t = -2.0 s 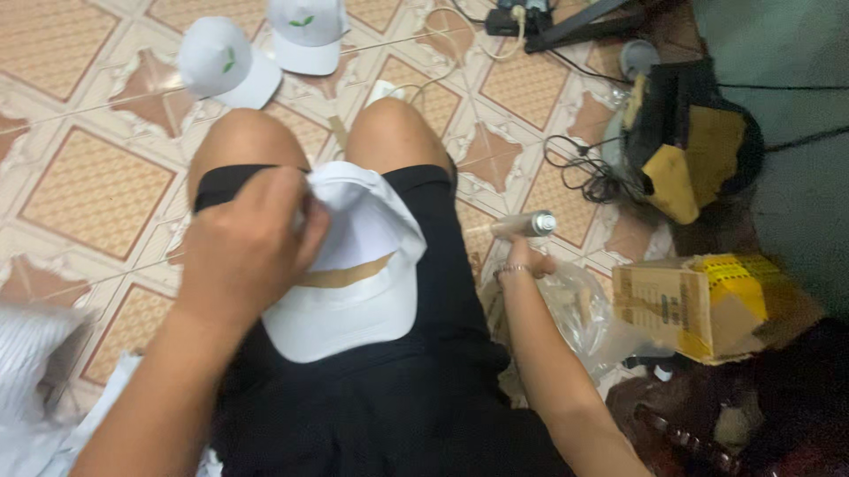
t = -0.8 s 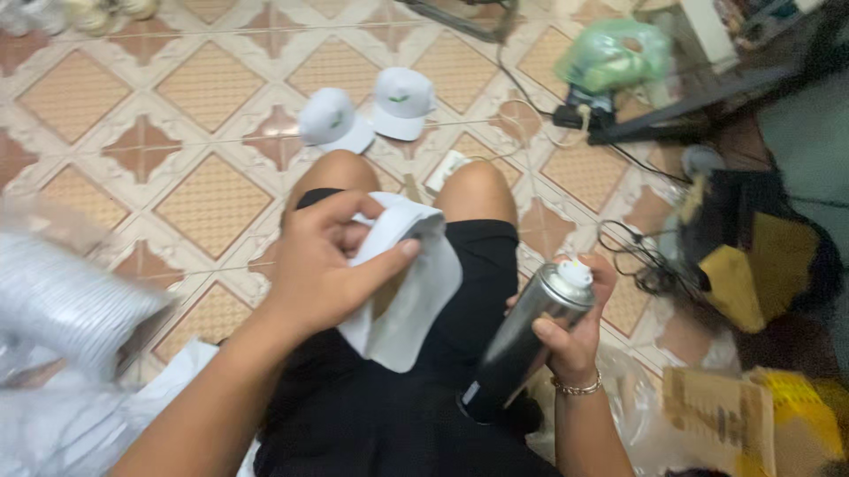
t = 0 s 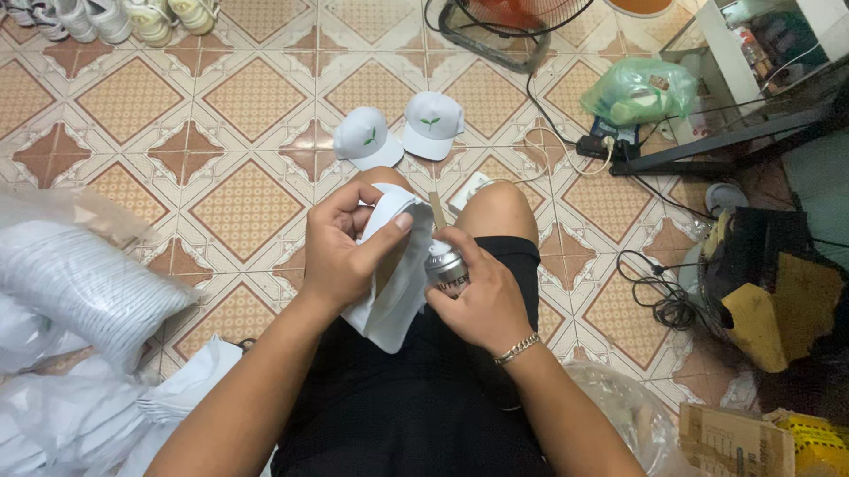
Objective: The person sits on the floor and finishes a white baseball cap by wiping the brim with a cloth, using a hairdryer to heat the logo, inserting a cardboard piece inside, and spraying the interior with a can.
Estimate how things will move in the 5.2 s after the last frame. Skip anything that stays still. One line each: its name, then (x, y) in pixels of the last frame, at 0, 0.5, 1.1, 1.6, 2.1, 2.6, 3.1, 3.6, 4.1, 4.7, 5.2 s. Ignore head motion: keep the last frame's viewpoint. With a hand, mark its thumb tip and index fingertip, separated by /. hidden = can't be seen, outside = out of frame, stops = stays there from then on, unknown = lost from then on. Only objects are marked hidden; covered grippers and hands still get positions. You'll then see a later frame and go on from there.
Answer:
white baseball cap with green sprout logo: (395, 265) (413, 258) (413, 266) (424, 264) (423, 270) (426, 249) (415, 243) (412, 254) (437, 277) (425, 279) (423, 307)
silver and black spray can: (458, 285) (440, 308) (441, 287) (432, 321) (579, 300) (573, 337) stops
left hand: (403, 220)/(396, 211) (413, 219)/(404, 213) (430, 228)/(421, 218) (436, 231)/(423, 221) (430, 234)/(420, 222) (439, 237)/(437, 200) (412, 243)/(422, 202) (392, 279)/(413, 245) (389, 268)/(360, 221) (374, 271)/(355, 226) (429, 303)/(427, 241)
right hand: (431, 290)/(438, 238) (425, 314)/(419, 254) (432, 296)/(438, 238) (429, 326)/(425, 268) (551, 263)/(597, 242) (563, 323)/(603, 325) (574, 320)/(634, 336) (449, 276)/(474, 240) (462, 322)/(493, 286) (463, 272)/(487, 249) (458, 304)/(476, 281)

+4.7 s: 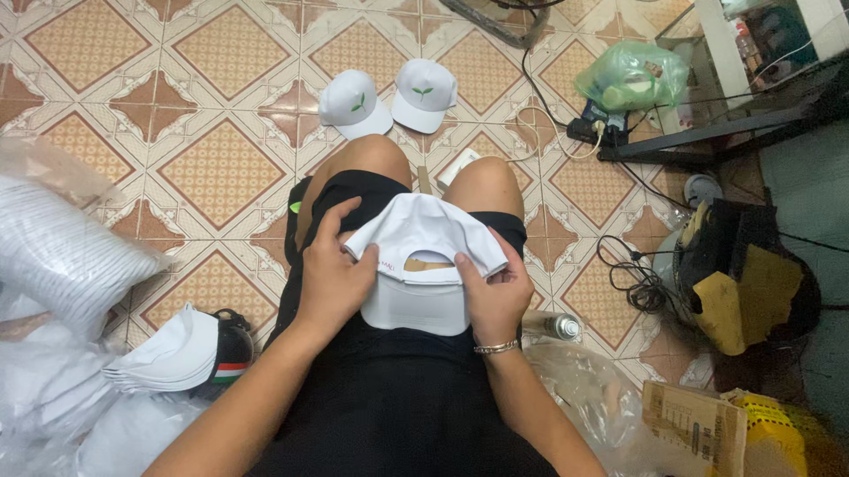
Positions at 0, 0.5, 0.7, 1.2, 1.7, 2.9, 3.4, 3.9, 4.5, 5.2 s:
white baseball cap with green sprout logo: (422, 261) (424, 291) (418, 301) (421, 286) (416, 280) (410, 300) (424, 323) (433, 239) (377, 197) (357, 205)
silver and black spray can: (552, 325) (552, 325) (552, 325) (552, 325) (552, 325) (552, 325) (552, 325) (552, 325) (551, 327) (552, 346)
left hand: (371, 251)/(351, 203) (434, 288)/(435, 223) (453, 281)/(448, 250) (443, 254)/(435, 222) (410, 240)/(429, 214) (355, 229)/(391, 250) (299, 229)/(389, 244) (401, 292)/(416, 240) (379, 244)/(376, 202) (366, 251)/(351, 187)
right hand: (460, 255)/(486, 232) (457, 288)/(477, 265) (451, 292)/(472, 265) (462, 284)/(474, 265) (459, 290)/(477, 266) (514, 268)/(516, 224) (506, 254)/(469, 247) (541, 238)/(525, 222) (541, 308)/(583, 318) (613, 316)/(593, 270)

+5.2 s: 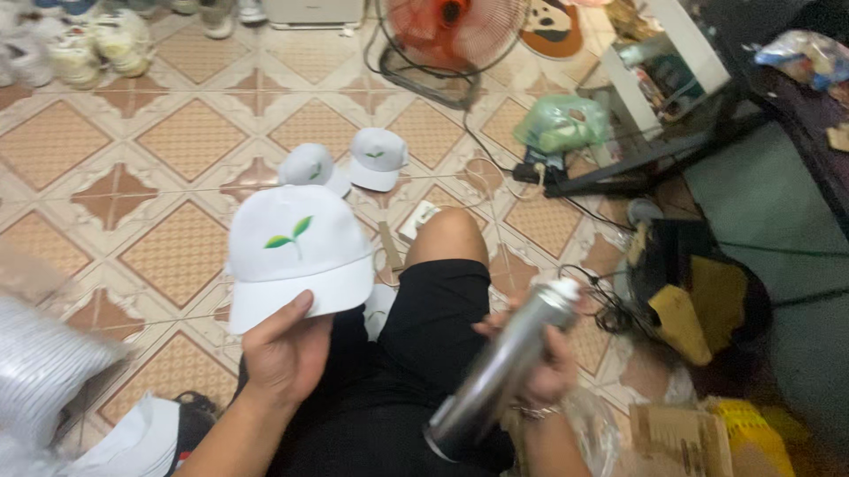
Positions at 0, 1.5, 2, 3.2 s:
white baseball cap with green sprout logo: (299, 254) (549, 229) (612, 264) (601, 266)
silver and black spray can: (501, 368) (645, 364) (625, 389) (672, 362)
left hand: (307, 295)/(294, 240) (548, 276)/(553, 248) (605, 314)/(609, 290) (589, 334)/(592, 316)
right hand: (555, 332)/(532, 292) (673, 329)/(741, 343) (625, 343)/(673, 326) (651, 320)/(696, 295)

